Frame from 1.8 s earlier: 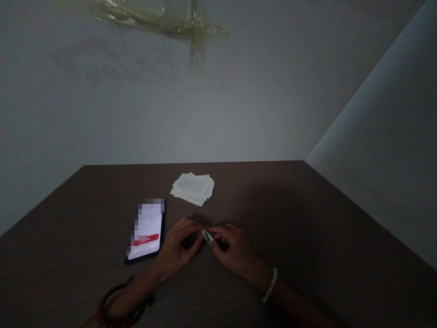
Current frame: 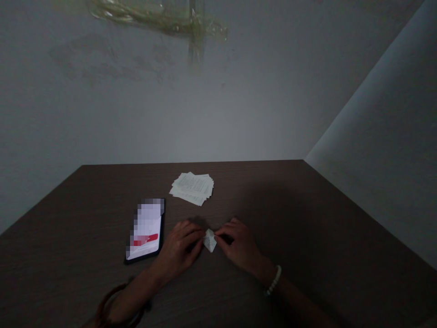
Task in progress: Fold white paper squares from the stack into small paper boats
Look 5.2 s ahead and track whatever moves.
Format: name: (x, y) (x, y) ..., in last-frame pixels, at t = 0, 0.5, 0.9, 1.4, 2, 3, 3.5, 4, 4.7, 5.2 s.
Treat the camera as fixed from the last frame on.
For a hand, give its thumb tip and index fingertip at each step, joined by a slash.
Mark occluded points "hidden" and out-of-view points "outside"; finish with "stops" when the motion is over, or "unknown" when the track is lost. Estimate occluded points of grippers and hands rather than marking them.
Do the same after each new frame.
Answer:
left hand: (201, 239)/(207, 236) (201, 244)/(209, 243) (205, 247)/(210, 248) (204, 248)/(209, 249) (205, 246)/(211, 239) (202, 249)/(203, 256) (203, 246)/(205, 250) (203, 246)/(207, 249) stops
right hand: (215, 238)/(214, 239) (220, 240)/(216, 239) (214, 244)/(216, 239) (213, 245)/(210, 234) (214, 245)/(211, 234) (215, 242)/(210, 235) (215, 243)/(210, 235) (215, 244)/(207, 237) (219, 248)/(220, 250) (222, 256)/(224, 257)

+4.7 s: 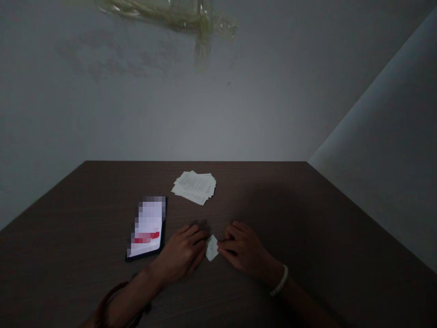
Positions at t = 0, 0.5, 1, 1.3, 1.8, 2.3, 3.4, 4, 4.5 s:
left hand: (205, 247)/(209, 249) (205, 246)/(209, 247) (208, 263)/(217, 253) (209, 259)/(215, 256) (204, 251)/(207, 252) (205, 248)/(205, 254) (206, 243)/(201, 247) (207, 242)/(208, 243) (207, 244)/(212, 243)
right hand: (220, 248)/(221, 250) (223, 257)/(226, 257) (222, 253)/(226, 253) (221, 256)/(219, 249) (222, 249)/(222, 251) (222, 247)/(223, 247) (222, 241)/(223, 244) (222, 243)/(215, 240) (217, 244)/(217, 241)

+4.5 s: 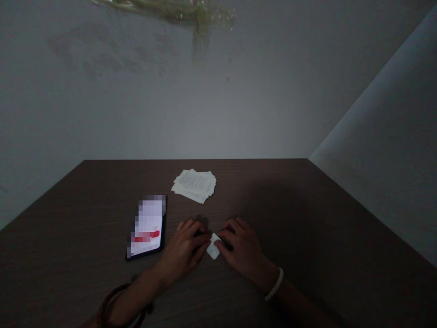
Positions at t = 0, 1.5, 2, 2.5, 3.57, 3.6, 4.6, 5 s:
left hand: (207, 243)/(213, 241) (206, 247)/(205, 253) (207, 244)/(204, 249) (204, 245)/(211, 242) (208, 247)/(209, 244) (208, 247)/(208, 245) (208, 248)/(205, 250) (208, 244)/(204, 247)
right hand: (217, 243)/(218, 239) (225, 248)/(226, 247) (225, 243)/(227, 244) (225, 243)/(226, 244) (223, 243)/(218, 238) (223, 242)/(219, 239) (224, 249)/(226, 248) (225, 245)/(227, 245)

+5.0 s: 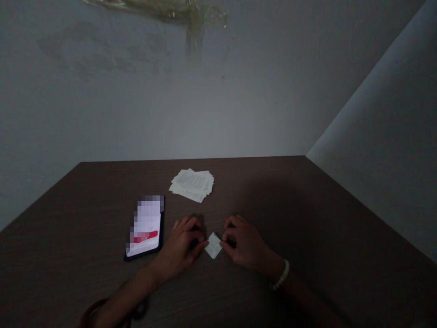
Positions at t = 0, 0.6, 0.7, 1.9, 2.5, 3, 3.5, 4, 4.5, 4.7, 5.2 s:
left hand: (206, 243)/(203, 246) (206, 242)/(202, 247) (205, 242)/(202, 247) (205, 242)/(202, 245) (200, 248)/(206, 255) (201, 248)/(204, 256) (204, 248)/(202, 257) (200, 249)/(204, 254) (202, 253)/(205, 253) (202, 256)/(201, 260) (200, 255)/(202, 258)
right hand: (223, 243)/(225, 244) (217, 241)/(225, 243) (217, 241)/(225, 243) (215, 247)/(214, 250) (217, 247)/(211, 250) (218, 245)/(210, 246) (221, 253)/(212, 252) (219, 247)/(214, 249) (220, 251)/(212, 247) (221, 252)/(211, 247) (231, 251)/(225, 250)

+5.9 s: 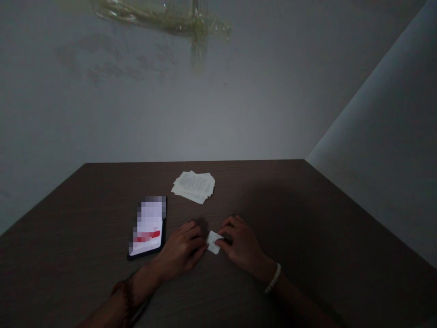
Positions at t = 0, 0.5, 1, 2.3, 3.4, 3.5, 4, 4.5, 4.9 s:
left hand: (205, 244)/(204, 250) (207, 243)/(209, 248) (205, 243)/(208, 244) (199, 239)/(205, 240) (205, 239)/(204, 240) (204, 238)/(204, 241) (202, 239)/(207, 243) (200, 242)/(207, 245) (203, 247)/(211, 247)

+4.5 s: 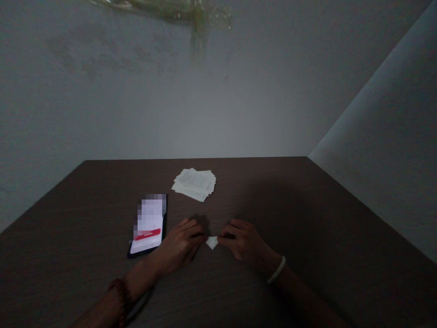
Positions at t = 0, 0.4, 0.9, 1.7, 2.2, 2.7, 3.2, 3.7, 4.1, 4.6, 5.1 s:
left hand: (201, 240)/(208, 243) (204, 245)/(212, 246) (206, 246)/(210, 246) (202, 240)/(205, 244) (203, 237)/(203, 241) (207, 249)/(208, 243) (209, 248)/(214, 247) (208, 249)/(214, 251) (209, 248)/(214, 248) stops
right hand: (226, 242)/(217, 242) (225, 243)/(217, 243) (221, 242)/(217, 240) (222, 238)/(222, 238) (224, 236)/(224, 239) (226, 240)/(221, 241) (218, 239)/(221, 240) (218, 240)/(222, 239) (222, 242)/(220, 243) (227, 231)/(226, 233) (219, 236)/(222, 237)

